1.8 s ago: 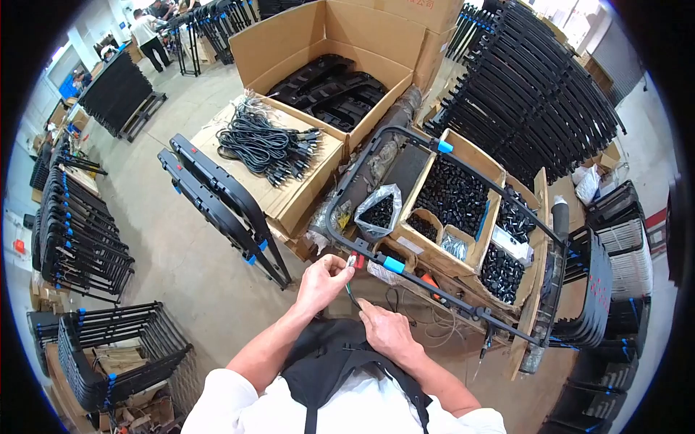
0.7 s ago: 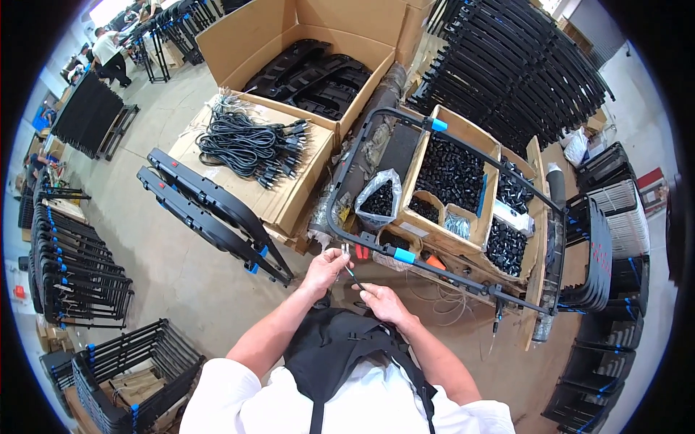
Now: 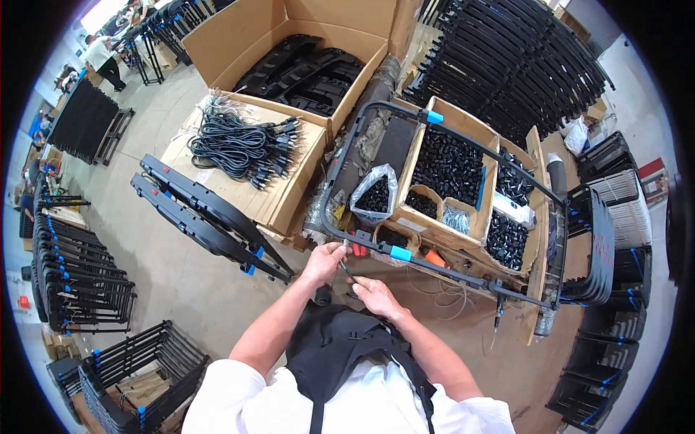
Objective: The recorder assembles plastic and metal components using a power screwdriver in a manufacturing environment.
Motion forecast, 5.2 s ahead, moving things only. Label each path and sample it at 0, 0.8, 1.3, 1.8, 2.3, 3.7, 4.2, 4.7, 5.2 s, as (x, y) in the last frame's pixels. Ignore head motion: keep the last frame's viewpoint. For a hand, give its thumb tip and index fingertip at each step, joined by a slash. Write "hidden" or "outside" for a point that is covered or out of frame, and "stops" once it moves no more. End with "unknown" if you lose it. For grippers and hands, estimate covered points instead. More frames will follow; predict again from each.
black power cord: (350, 276) (348, 270) (341, 272) (337, 272) (342, 259) (343, 230) stops
left hand: (345, 249)/(349, 251) (343, 246)/(346, 251) (340, 295)/(344, 287) (331, 288)/(333, 295) (334, 275)/(341, 272) (341, 252)/(342, 255) stops
right hand: (356, 287)/(350, 280) (350, 282)/(345, 275) (342, 260)/(335, 262) (366, 229)/(376, 237) (397, 190)/(390, 192) (340, 188)/(345, 197) (367, 191)/(365, 190) (374, 220)/(376, 214) (382, 195)/(378, 196)

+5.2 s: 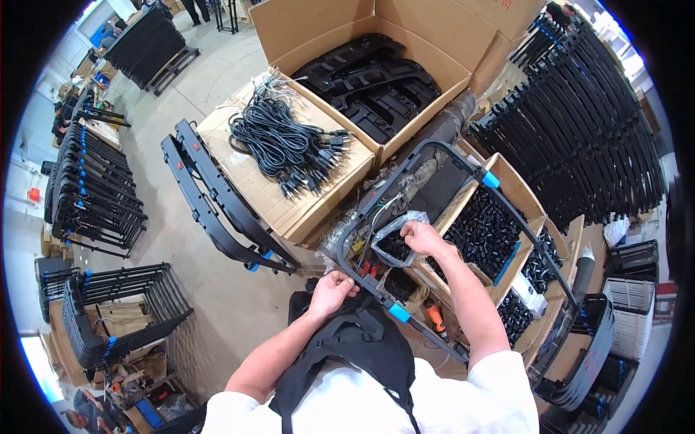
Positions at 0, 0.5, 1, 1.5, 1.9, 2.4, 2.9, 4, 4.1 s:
black power cord: (361, 258) (364, 252) (361, 258) (354, 290) (347, 289) (350, 286) (340, 285) (338, 279) (339, 279)
small black cord clip: (403, 233) (370, 257) (325, 288) (357, 309) (351, 284) (349, 286) hidden hidden hidden
left hand: (351, 281)/(352, 284) (348, 282)/(349, 281) (345, 289)/(346, 287) (354, 279)/(351, 282) (354, 276)/(355, 281) (345, 286)/(343, 291) (339, 289)/(344, 284) (342, 285)/(346, 289) (343, 285)/(345, 289)
right hand: (408, 238)/(405, 237) (340, 292)/(336, 286) (334, 299)/(334, 285) (362, 310)/(359, 308) (359, 281)/(356, 282) (354, 291)/(355, 284) (346, 283)/(346, 279) (346, 285)/(339, 279) (346, 285)/(339, 279)

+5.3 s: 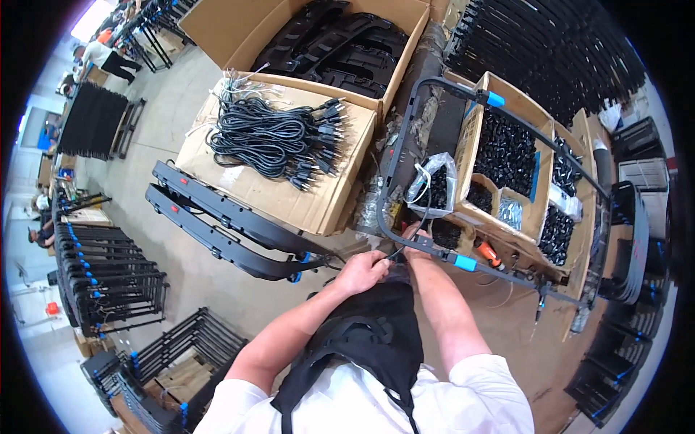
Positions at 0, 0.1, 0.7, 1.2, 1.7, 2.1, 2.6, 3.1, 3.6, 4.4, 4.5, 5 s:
red-handled pliers: (408, 229) (408, 233) (401, 287) (397, 286) (402, 294) (403, 292) (396, 286) (394, 282) (401, 280) (406, 244) (416, 243) (407, 238)
left hand: (388, 261)/(386, 267) (390, 261)/(389, 265) (390, 257)/(393, 261) (384, 253)/(384, 251) (394, 250)/(392, 254) (402, 227)/(389, 230) (420, 220)/(405, 217) (420, 217)/(405, 217) (419, 216)/(404, 216) (408, 217)/(392, 222) (418, 219)/(403, 223) (384, 129)/(381, 125)
right hand: (405, 229)/(414, 231) (406, 237)/(417, 240) (399, 301)/(413, 275) (393, 300)/(406, 270) (388, 305)/(414, 269) (389, 300)/(411, 267) (386, 287)/(408, 260) (380, 285)/(409, 259) (393, 291)/(409, 264) (381, 250)/(388, 252) (386, 247)/(393, 246) (398, 256)/(397, 256)

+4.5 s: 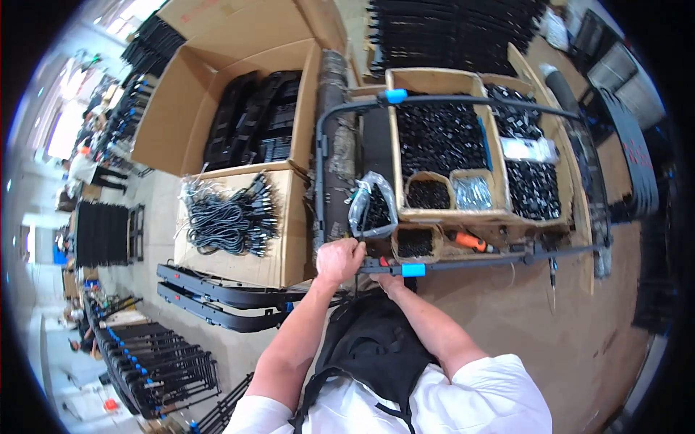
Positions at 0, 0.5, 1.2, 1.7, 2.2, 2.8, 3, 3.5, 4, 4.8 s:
black vented plastic cover: hidden (214, 122) (207, 128) (168, 152) (327, 189) (332, 196) (331, 196) (327, 183) stops
left hand: (358, 246)/(349, 255) (291, 189)/(290, 185) (218, 158)/(218, 157) (99, 113)/(105, 107) (249, 119)/(246, 111) (319, 242)/(311, 229) (313, 243)/(305, 229) (416, 248)/(416, 244) (399, 264)/(406, 250) (416, 252)/(407, 259)
right hand: (367, 275)/(374, 271) (382, 278)/(382, 279) (461, 294)/(463, 287) (389, 183)/(388, 145) (352, 208)/(357, 201) (344, 205)/(346, 199) (350, 209)/(353, 199) (495, 259)/(487, 262) (459, 283)/(453, 285) (455, 238)/(453, 242)

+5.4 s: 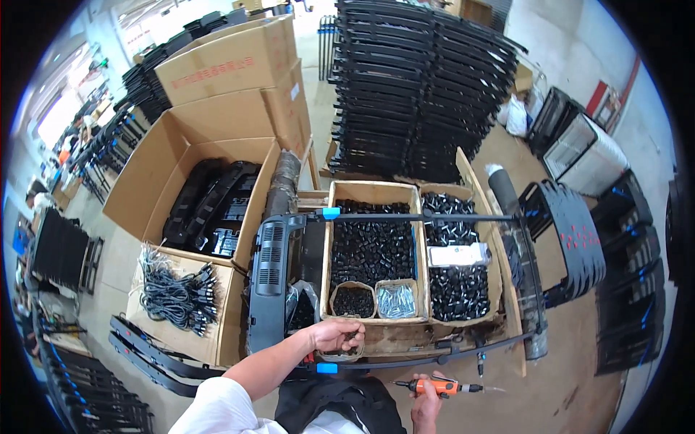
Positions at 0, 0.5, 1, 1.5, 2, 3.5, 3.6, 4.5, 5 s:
orange power screwdriver: (438, 386) (412, 337) (331, 312) (286, 286) (267, 268) (264, 268) (264, 269) (255, 270) (306, 296)
left hand: (360, 325)/(364, 332) (352, 316)/(362, 318) (290, 302)/(298, 305) (271, 289)/(279, 288) (283, 297)/(289, 290) (270, 302)/(265, 292) (270, 303)/(266, 292) (269, 302)/(265, 292) (276, 327)/(286, 324)
right hand: (428, 381)/(434, 372) (395, 343)/(402, 316) (320, 320)/(322, 290) (274, 295)/(279, 267) (256, 278)/(260, 254) (255, 279)/(259, 256) (255, 280)/(258, 257) (251, 282)/(249, 265) (294, 305)/(301, 277)

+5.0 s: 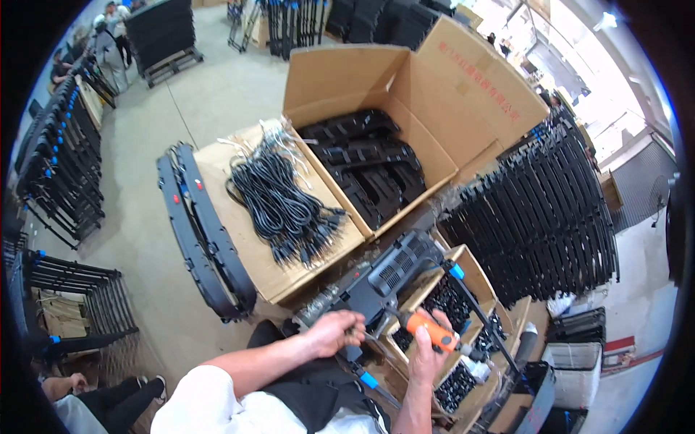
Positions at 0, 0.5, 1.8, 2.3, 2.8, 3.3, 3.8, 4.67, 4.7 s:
orange power screwdriver: (432, 331) (422, 382) (380, 405) (381, 392) (367, 382) (372, 384) (374, 391) (360, 370) (359, 369)
left hand: (354, 316)/(363, 319) (362, 361)/(367, 363) (343, 366)/(349, 373) (349, 347)/(357, 340) (348, 346)/(348, 340) (331, 351)/(331, 356) (328, 348)/(330, 357) (330, 350)/(337, 358) (330, 351)/(337, 360)
right hand: (420, 330)/(438, 313) (413, 382)/(430, 365) (363, 402)/(386, 387) (366, 388)/(387, 374) (354, 380)/(366, 366) (355, 379)/(367, 366) (355, 387)/(374, 370) (343, 368)/(360, 352) (341, 367)/(358, 351)

